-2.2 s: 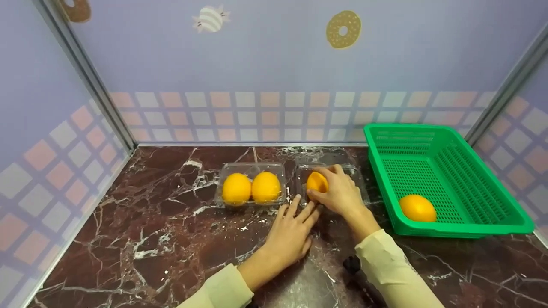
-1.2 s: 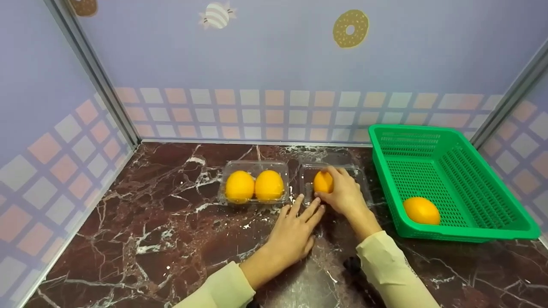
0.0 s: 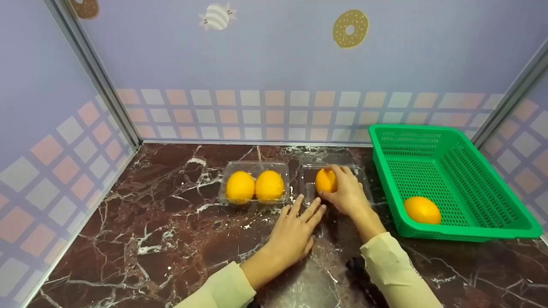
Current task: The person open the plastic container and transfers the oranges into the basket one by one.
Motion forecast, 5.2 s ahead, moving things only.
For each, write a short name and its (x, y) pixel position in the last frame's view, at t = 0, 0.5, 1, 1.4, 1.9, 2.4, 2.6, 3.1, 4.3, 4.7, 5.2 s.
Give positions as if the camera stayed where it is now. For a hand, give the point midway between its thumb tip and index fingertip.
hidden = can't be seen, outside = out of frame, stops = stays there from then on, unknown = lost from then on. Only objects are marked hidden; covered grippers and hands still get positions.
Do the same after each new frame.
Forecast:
orange: (329, 181) (333, 174) (344, 169) (361, 167) (377, 165) (404, 160) (418, 161) (439, 172) (458, 200) (457, 206) (457, 210)
right hand: (320, 177) (324, 171) (337, 166) (353, 162) (371, 160) (400, 153) (413, 153) (433, 164) (452, 192) (450, 197) (452, 197)

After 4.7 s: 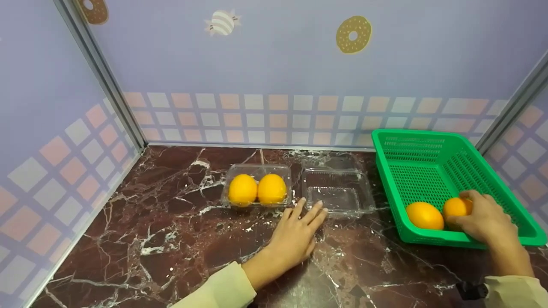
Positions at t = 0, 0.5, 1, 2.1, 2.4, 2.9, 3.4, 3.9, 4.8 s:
orange: (461, 212) (460, 216) (461, 217) (464, 217) (470, 219) stops
left hand: (318, 221) (318, 222) (318, 221) (318, 221) (318, 221) (318, 221) (318, 220) (319, 219) (330, 218)
right hand: (454, 202) (456, 202) (453, 202) (449, 197) (432, 187) (383, 187) (344, 215) (344, 222) (352, 217)

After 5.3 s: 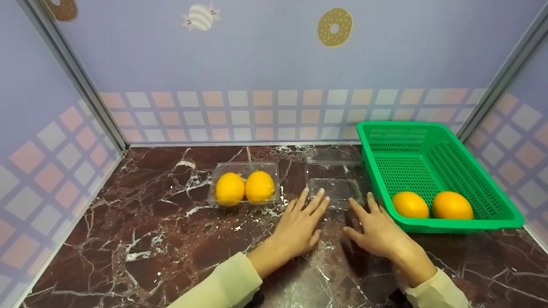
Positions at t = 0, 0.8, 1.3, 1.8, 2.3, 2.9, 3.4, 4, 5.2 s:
clear plastic clamshell container: (245, 184) (245, 184) (245, 184) (245, 184) (245, 184) (245, 184) (245, 184) (245, 184) (257, 188)
right hand: (343, 210) (344, 206) (333, 209) (315, 209) (297, 206) (276, 197) (268, 197) (265, 202) (281, 206)

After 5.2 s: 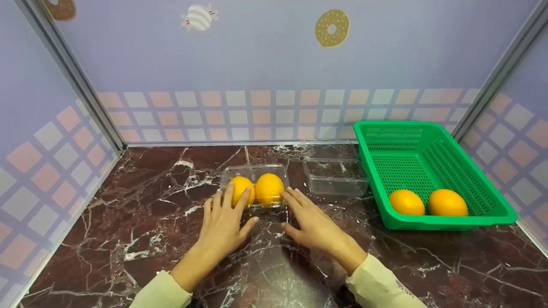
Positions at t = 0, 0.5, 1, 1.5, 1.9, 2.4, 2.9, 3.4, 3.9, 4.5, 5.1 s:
clear plastic clamshell container: (255, 187) (261, 190) (265, 193) stops
left hand: (250, 199) (255, 202) (259, 205) (259, 204) (271, 201) (282, 208) (276, 205) (277, 205) (277, 202) (275, 203) (257, 203)
right hand: (280, 205) (286, 207) (289, 210) (297, 198) (300, 203) (296, 210) (294, 209) (295, 208) (294, 208) (294, 207) (299, 205)

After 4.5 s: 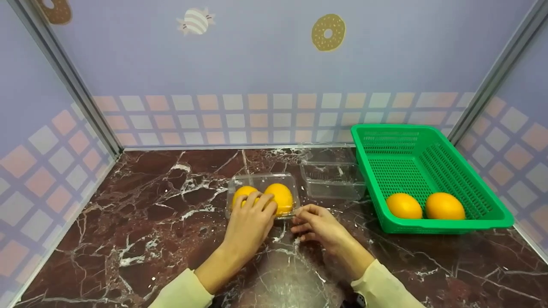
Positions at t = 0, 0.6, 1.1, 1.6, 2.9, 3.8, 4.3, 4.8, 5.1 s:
left hand: (272, 207) (254, 207) (239, 204) (232, 211) (232, 217) stops
right hand: (292, 211) (296, 209) (293, 211) (275, 216) (253, 213) stops

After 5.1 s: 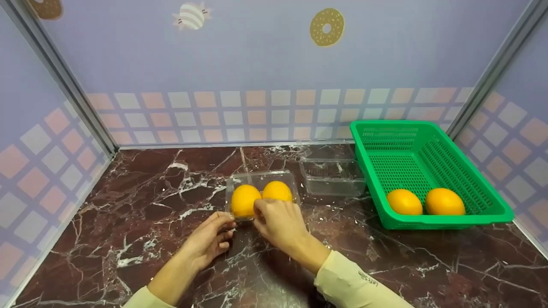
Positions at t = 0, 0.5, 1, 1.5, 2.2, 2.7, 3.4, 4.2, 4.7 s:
left hand: (231, 215) (230, 215) (230, 215) (229, 215) (232, 214) (230, 211) (227, 210) (235, 211) (246, 225)
right hand: (256, 212) (255, 213) (255, 211) (257, 204) (253, 181) (258, 186) (264, 189) stops

